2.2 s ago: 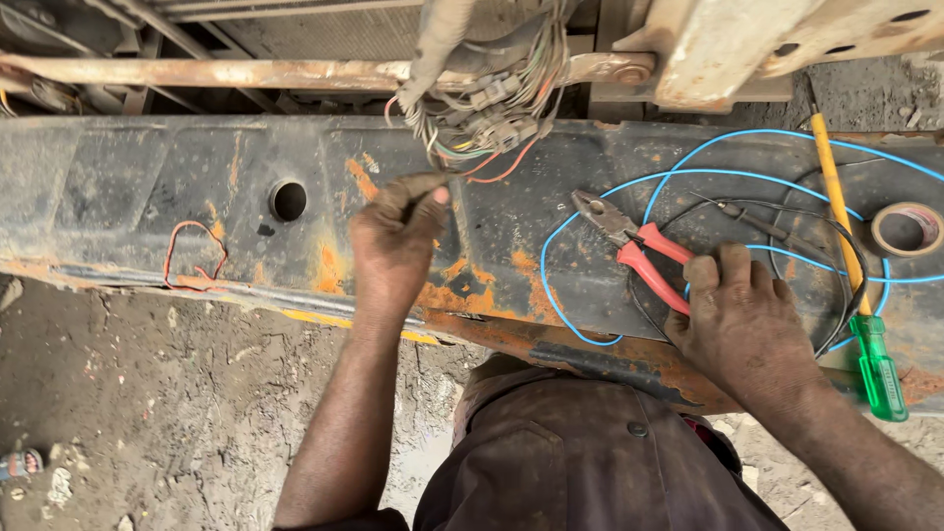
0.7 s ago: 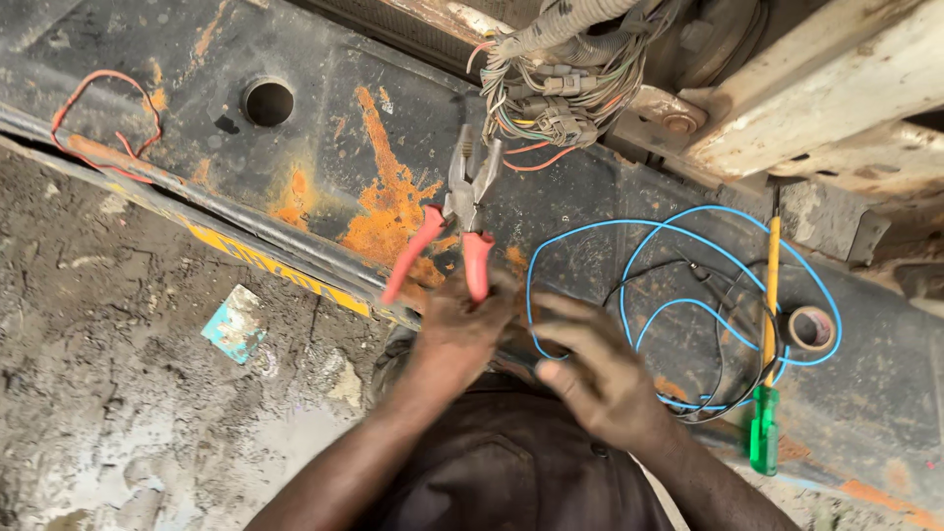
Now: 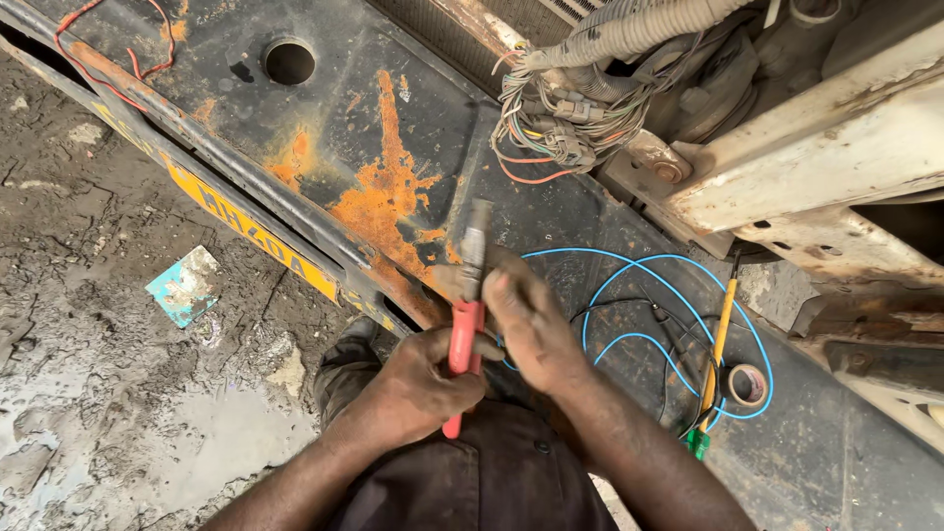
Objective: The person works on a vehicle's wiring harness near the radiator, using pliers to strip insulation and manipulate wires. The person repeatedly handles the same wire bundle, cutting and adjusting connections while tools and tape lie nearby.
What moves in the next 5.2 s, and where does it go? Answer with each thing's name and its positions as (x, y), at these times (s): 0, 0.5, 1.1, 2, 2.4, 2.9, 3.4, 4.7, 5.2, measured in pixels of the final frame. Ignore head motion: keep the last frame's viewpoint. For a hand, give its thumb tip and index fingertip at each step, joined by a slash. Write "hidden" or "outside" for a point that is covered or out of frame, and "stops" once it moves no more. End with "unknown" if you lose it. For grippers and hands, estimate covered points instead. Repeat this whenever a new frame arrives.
red-handled pliers: (468, 313) (497, 265) (547, 231) (552, 226) (557, 225) (557, 224) stops
wiring harness bundle with connectors: (568, 118) (558, 111) (559, 110) (553, 105) stops
left hand: (472, 384)/(480, 360) (498, 348)/(496, 275) (553, 318)/(541, 243) (564, 313)/(544, 248) (566, 316)/(546, 251) (569, 315)/(554, 249) (570, 307)/(550, 245) (570, 300)/(546, 254) (557, 299)/(538, 241)
right hand: (503, 270)/(479, 246) (567, 150)/(579, 114) (592, 132)/(590, 106) (585, 135)/(585, 109) (588, 132)/(585, 110) (589, 132)/(583, 109) (592, 133)/(586, 108) (580, 143)/(575, 98) (586, 135)/(577, 96)

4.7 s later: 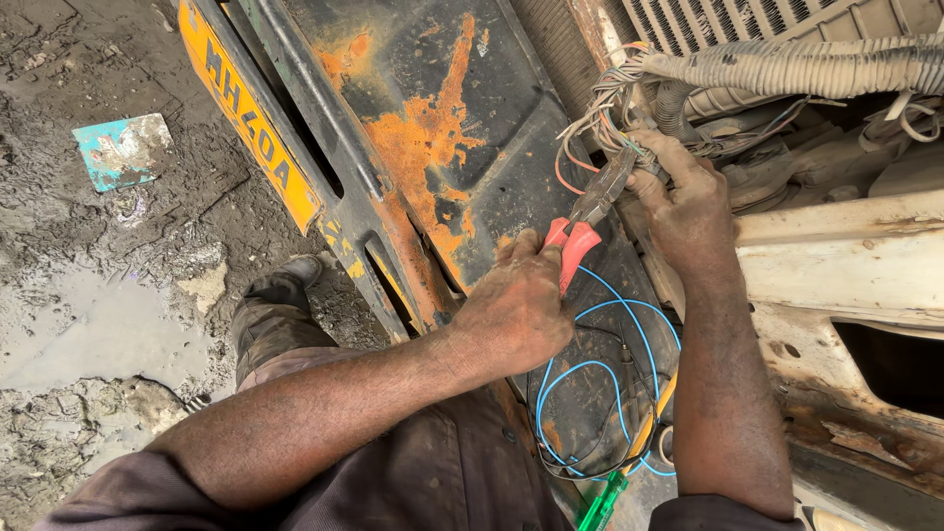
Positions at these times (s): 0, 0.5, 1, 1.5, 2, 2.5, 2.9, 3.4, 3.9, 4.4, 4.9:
red-handled pliers: (574, 232) (571, 231) (579, 238) (600, 240) (587, 237) (578, 239) (576, 240) (580, 240) (571, 234) (615, 252) (473, 246)
wiring harness bundle with connectors: (615, 125) (613, 125) (615, 128) (628, 125) (620, 119) (619, 119) (619, 119) (618, 118) (614, 121) (632, 135) (610, 152)
left hand: (555, 313)/(547, 263) (543, 308)/(545, 247) (564, 304)/(569, 282) (550, 330)/(585, 293) (570, 327)/(580, 266) (558, 315)/(561, 251) (563, 323)/(556, 248) (561, 317)/(568, 257) (535, 304)/(554, 232) (572, 349)/(602, 309) (425, 332)/(460, 307)
right hand: (622, 172)/(635, 131) (629, 169)/(637, 129) (640, 163)/(644, 133) (666, 164)/(654, 140) (625, 174)/(643, 130) (623, 172)/(639, 131) (619, 175)/(639, 132) (618, 174)/(638, 132) (587, 166)/(618, 153) (613, 159)/(637, 162) (596, 173)/(613, 164)

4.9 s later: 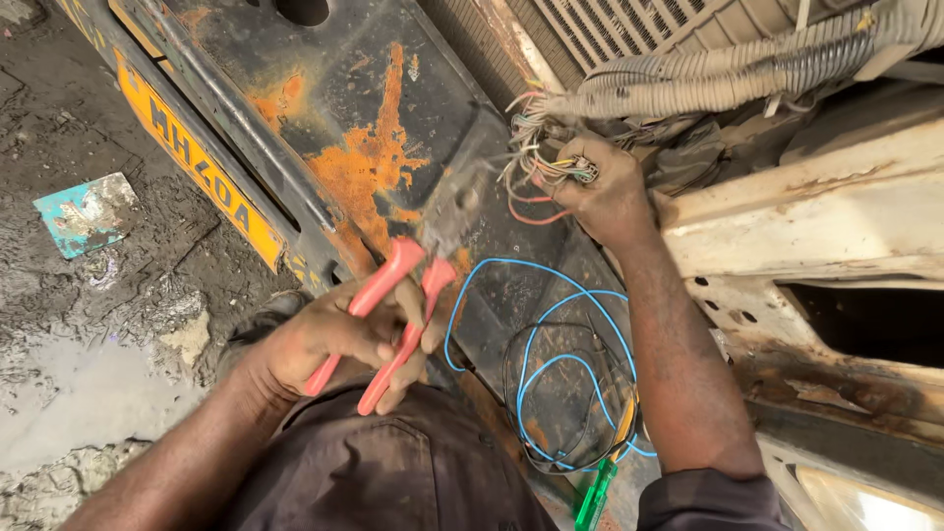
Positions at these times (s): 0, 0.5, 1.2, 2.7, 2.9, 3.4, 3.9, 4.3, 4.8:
red-handled pliers: (423, 261) (411, 227) (443, 241) (442, 225) stops
wiring harness bundle with connectors: (552, 153) (537, 148) (534, 155) (555, 130) (561, 133) (557, 142) (573, 153) (570, 155) (566, 161)
left hand: (387, 350)/(418, 321) (386, 329)/(434, 244) (429, 297)/(422, 255) (565, 160)/(525, 129) (568, 160)/(532, 138) (554, 176)/(555, 164) (516, 165)/(537, 146) (506, 160)/(516, 144) (499, 158)/(514, 144)
right hand: (541, 174)/(556, 164) (550, 200)/(542, 147) (534, 204)/(545, 153) (562, 155)/(573, 160) (571, 148)/(575, 162) (591, 169)/(576, 170) (597, 205)/(600, 203) (539, 182)/(545, 174) (527, 182)/(551, 166)

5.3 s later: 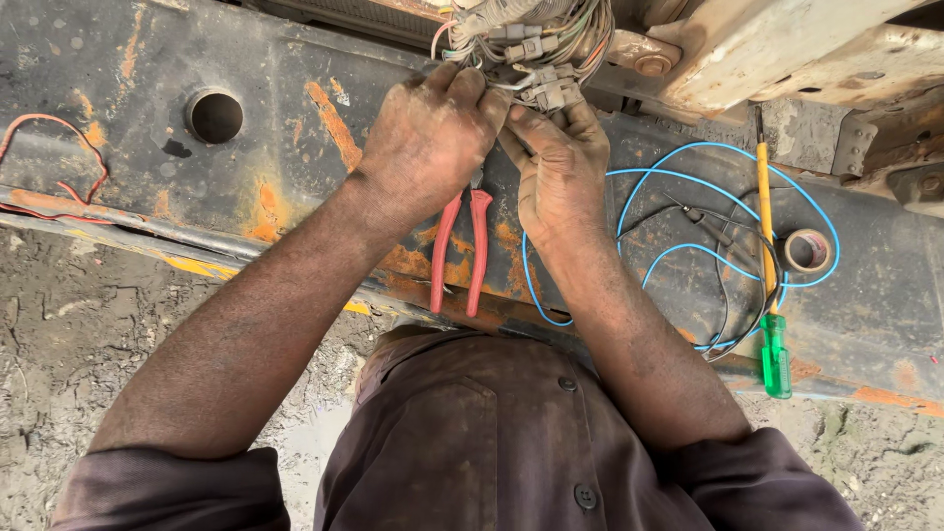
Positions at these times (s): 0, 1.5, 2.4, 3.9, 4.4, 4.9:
red-handled pliers: (466, 208) (466, 208) (466, 208) (509, 206) (517, 199) (524, 199)
wiring harness bundle with connectors: (540, 62) (545, 62) (506, 64) stops
left hand: (482, 124)/(489, 90) (503, 124)/(500, 116) (496, 87)/(482, 61) (531, 295)/(503, 220) (550, 286)/(509, 214) (548, 268)/(552, 231)
right hand: (520, 113)/(532, 76) (509, 118)/(547, 57) (508, 105)/(505, 65) (530, 98)/(526, 53) (540, 77)/(530, 44) (536, 99)/(532, 45)

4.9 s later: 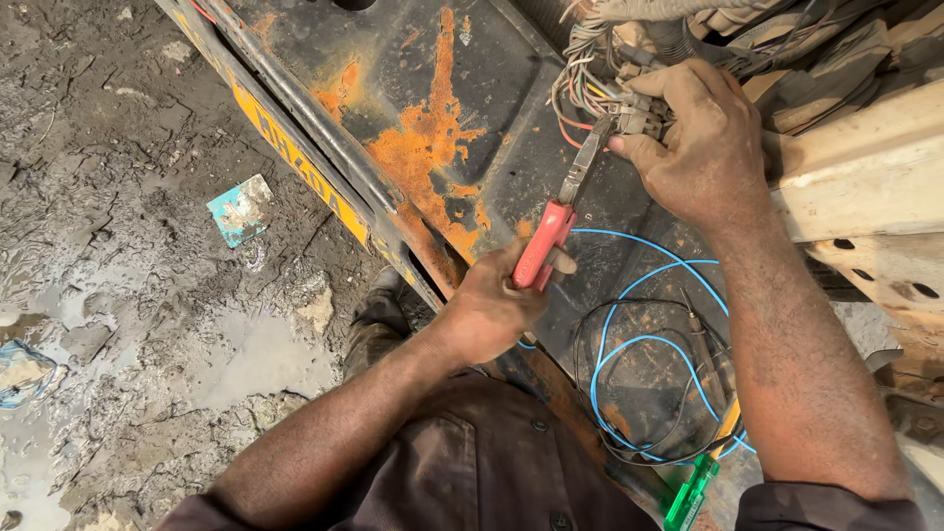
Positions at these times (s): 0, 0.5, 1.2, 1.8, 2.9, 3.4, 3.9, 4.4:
red-handled pliers: (558, 217) (486, 208) (569, 309) (508, 325) (533, 247) (518, 205) (525, 186) (519, 200)
wiring harness bundle with connectors: (611, 100) (609, 95) (636, 98) (633, 113) (624, 94) (632, 99) stops
left hand: (539, 291)/(563, 264) (429, 292)/(483, 273) (552, 411)/(553, 327) (579, 80)/(584, 79) (484, 66)/(505, 55) (487, 115)/(491, 108) (493, 113)/(499, 105) (475, 98)/(478, 89)
right hand: (621, 144)/(645, 94) (614, 142)/(635, 76) (553, 337)/(531, 307) (412, 340)/(453, 327) (502, 330)/(499, 283) (493, 282)/(501, 233) (504, 260)/(522, 209) (495, 243)/(507, 237)

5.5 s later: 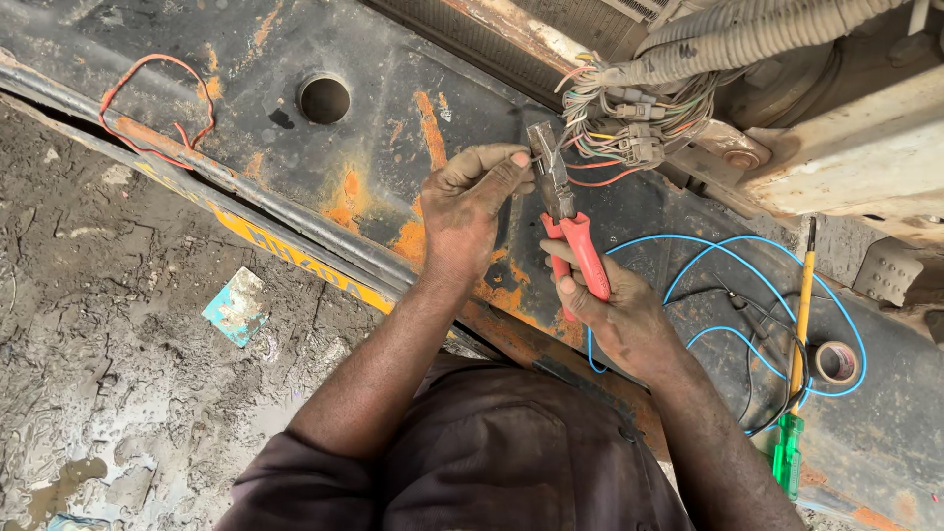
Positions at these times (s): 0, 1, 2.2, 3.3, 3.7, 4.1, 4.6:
red-handled pliers: (566, 226) (662, 302) (632, 225) (653, 268) (647, 256) (641, 246) (612, 232)
left hand: (517, 159)/(523, 151) (575, 166)/(596, 142) (601, 172)/(610, 168) (558, 150)/(556, 135) (569, 150)/(571, 137) (581, 158)/(590, 150) (568, 163)/(582, 147)
right hand: (562, 279)/(552, 248) (636, 365)/(616, 329) (608, 276)/(639, 236) (614, 340)/(616, 293) (613, 319)/(625, 270) (618, 307)/(640, 256) (606, 284)/(622, 237)

